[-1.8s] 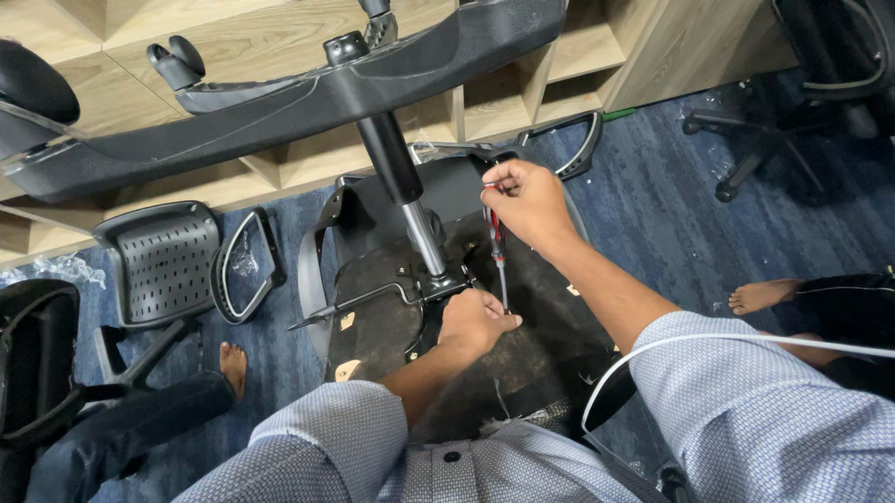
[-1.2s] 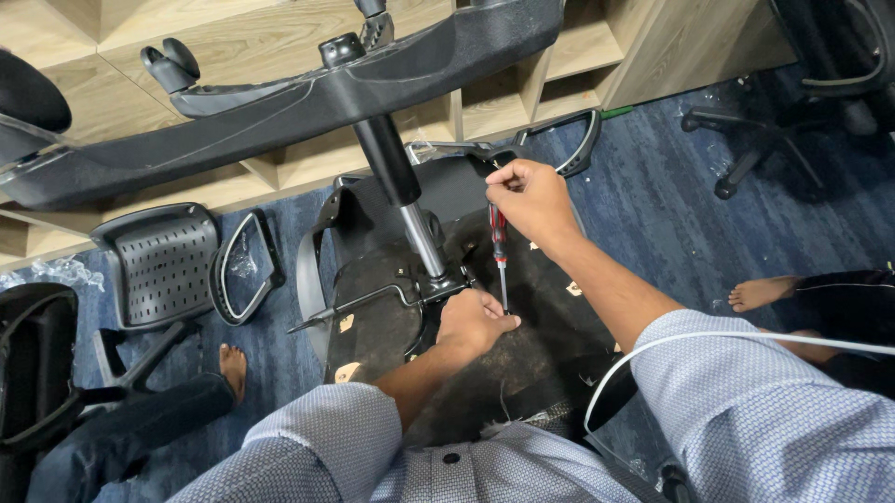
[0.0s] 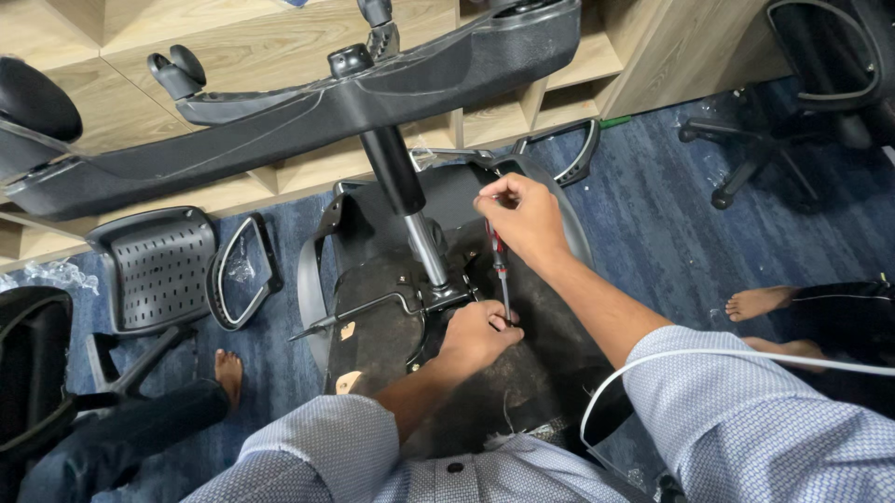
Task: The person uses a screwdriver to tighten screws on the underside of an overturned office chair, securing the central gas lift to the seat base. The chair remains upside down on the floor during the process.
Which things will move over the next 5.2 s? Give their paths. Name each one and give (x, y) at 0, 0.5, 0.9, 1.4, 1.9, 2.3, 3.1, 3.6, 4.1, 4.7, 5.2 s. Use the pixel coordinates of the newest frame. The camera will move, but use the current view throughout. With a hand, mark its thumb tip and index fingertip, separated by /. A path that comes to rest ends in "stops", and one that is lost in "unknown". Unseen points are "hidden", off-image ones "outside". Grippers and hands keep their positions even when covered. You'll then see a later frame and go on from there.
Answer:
right hand: (483, 204)/(486, 201) (486, 199)/(489, 194) (484, 203)/(488, 195) (488, 201)/(488, 194) (488, 206)/(490, 193) (483, 202)/(485, 194) (493, 204)/(494, 195) (496, 202)/(492, 193) (492, 202)/(494, 192) (489, 206)/(496, 195) (498, 207)/(498, 185)

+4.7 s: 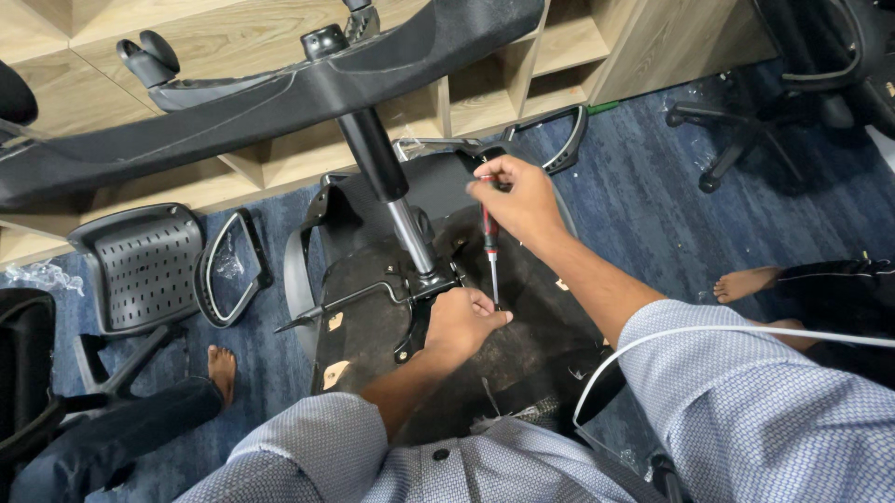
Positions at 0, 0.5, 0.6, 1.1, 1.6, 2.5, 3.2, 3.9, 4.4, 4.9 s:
red and black screwdriver: (491, 243) (492, 238) (493, 231) (493, 228) (415, 266) (380, 286) (370, 301) (375, 296) (378, 292) (384, 293)
small metal screw: (498, 307) (496, 305) (494, 303) (423, 305) (356, 337) hidden hidden hidden hidden hidden
left hand: (506, 320)/(487, 319) (508, 314)/(487, 315) (508, 310)/(486, 314) (442, 298)/(445, 311) (358, 324)/(367, 334) (397, 355)/(392, 347) (401, 359)/(393, 357) stops
right hand: (474, 189)/(481, 179) (483, 190)/(483, 168) (490, 183)/(488, 162) (492, 177)/(498, 154) (400, 226)/(402, 203) (363, 249)/(362, 226) (335, 264)/(331, 250) (349, 254)/(349, 244) (357, 246)/(361, 235) (360, 244)/(369, 236)

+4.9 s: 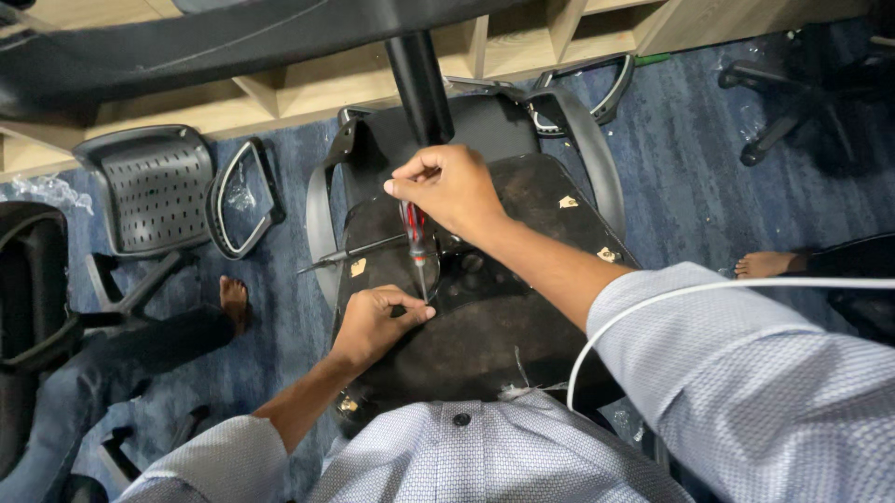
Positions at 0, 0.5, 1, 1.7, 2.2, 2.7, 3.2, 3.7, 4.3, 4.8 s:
right hand: (395, 190)/(404, 182) (394, 184)/(406, 183) (387, 189)/(402, 189) (382, 193)/(384, 176) (387, 194)/(386, 176) (376, 192)/(375, 175) (380, 193)/(380, 178) (401, 186)/(407, 170) (397, 183)/(400, 174) (394, 185)/(394, 171)

